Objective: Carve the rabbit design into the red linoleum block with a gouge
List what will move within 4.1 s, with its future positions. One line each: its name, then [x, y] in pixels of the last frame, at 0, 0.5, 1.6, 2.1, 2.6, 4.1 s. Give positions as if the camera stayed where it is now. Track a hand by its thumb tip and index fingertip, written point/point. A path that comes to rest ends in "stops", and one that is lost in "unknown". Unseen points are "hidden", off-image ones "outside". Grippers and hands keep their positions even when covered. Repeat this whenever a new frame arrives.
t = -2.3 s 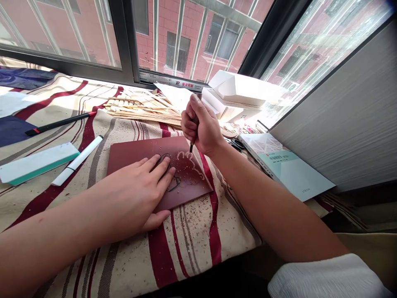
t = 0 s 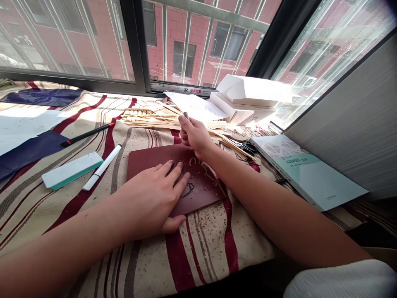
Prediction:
metal carving gouge: [192, 137] [187, 137] [200, 136] [202, 136] [205, 132] [200, 136]
left hand: [182, 215]/[185, 178] [180, 211]/[185, 178] [185, 211]/[186, 176] [183, 213]/[187, 176] [184, 211]/[184, 182] [190, 217]/[201, 184]
right hand: [173, 113]/[183, 128] [165, 113]/[179, 131] [185, 112]/[193, 125] [191, 112]/[199, 127] [199, 101]/[202, 124] [189, 101]/[197, 124]

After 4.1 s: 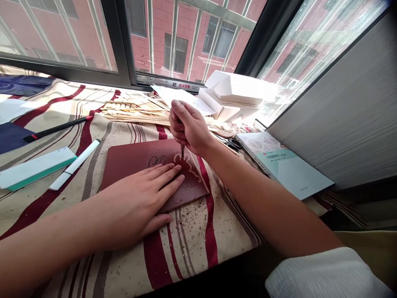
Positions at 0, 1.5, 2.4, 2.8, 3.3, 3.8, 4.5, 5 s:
metal carving gouge: [182, 131] [183, 133] [174, 131] [169, 136] [172, 134] [183, 132] [189, 132] [188, 133]
left hand: [172, 214]/[184, 180] [171, 209]/[183, 179] [171, 207]/[177, 175] stops
right hand: [168, 92]/[179, 118] [173, 101]/[182, 119] [153, 102]/[167, 119] [143, 108]/[163, 125] [148, 111]/[164, 125] [170, 98]/[179, 118] [184, 108]/[189, 117] [180, 104]/[189, 119]

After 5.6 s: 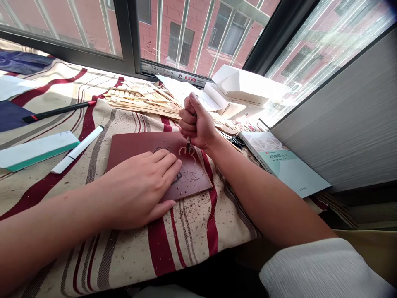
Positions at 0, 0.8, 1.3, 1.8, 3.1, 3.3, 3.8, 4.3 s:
metal carving gouge: [192, 123] [188, 124] [192, 122] [199, 114] [180, 122] [179, 122] [176, 124] [189, 124]
left hand: [176, 196]/[178, 168] [176, 191]/[172, 173] [175, 190]/[171, 175] stops
right hand: [186, 90]/[194, 113] [170, 91]/[186, 113] [181, 81]/[191, 112] [189, 78]/[197, 107] [157, 91]/[173, 110] [156, 90]/[172, 110] [149, 94]/[170, 114] [183, 90]/[189, 111]

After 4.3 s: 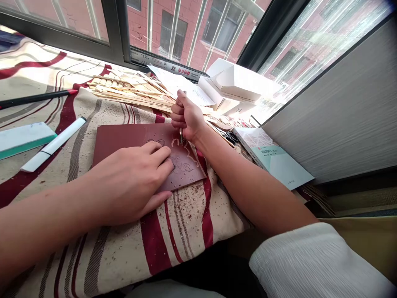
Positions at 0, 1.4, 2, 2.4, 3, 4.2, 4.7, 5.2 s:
left hand: [170, 186]/[165, 172] [168, 185]/[165, 172] [169, 185]/[167, 171] [170, 200]/[178, 186] [167, 196]/[179, 185] [177, 183]/[182, 178] [175, 184]/[183, 178] [172, 184]/[183, 177]
right hand: [176, 82]/[183, 104] [184, 82]/[188, 106] [149, 71]/[179, 118] [170, 76]/[186, 107] [158, 75]/[183, 110] [177, 76]/[180, 101] [171, 77]/[180, 101] unknown

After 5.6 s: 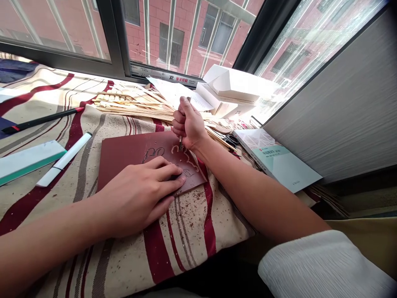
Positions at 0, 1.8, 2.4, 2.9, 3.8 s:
metal carving gouge: [184, 124] [192, 125] [187, 122] [191, 116] [205, 150]
left hand: [173, 191]/[184, 184] [173, 193]/[183, 183] [148, 210]/[172, 188] [99, 202]/[128, 162] [127, 143]/[128, 132]
right hand: [181, 91]/[186, 113] [193, 93]/[193, 113] [178, 84]/[189, 108] [177, 86]/[188, 104] [193, 154]/[199, 154]

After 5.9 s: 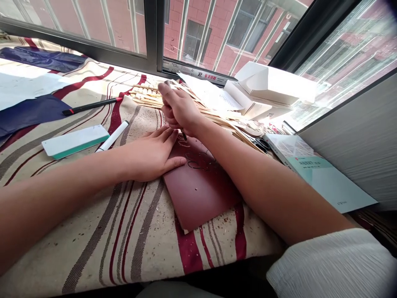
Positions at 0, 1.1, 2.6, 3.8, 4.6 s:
metal carving gouge: [177, 112] [184, 113] [186, 106] [187, 113] [180, 109]
left hand: [186, 159]/[178, 134] [183, 158]/[175, 131] [181, 159]/[175, 133] [181, 160]/[174, 134] [178, 160]/[171, 132]
right hand: [153, 72]/[173, 103] [170, 77]/[179, 103] [175, 60]/[187, 101] [177, 70]/[186, 105] [155, 62]/[177, 99]

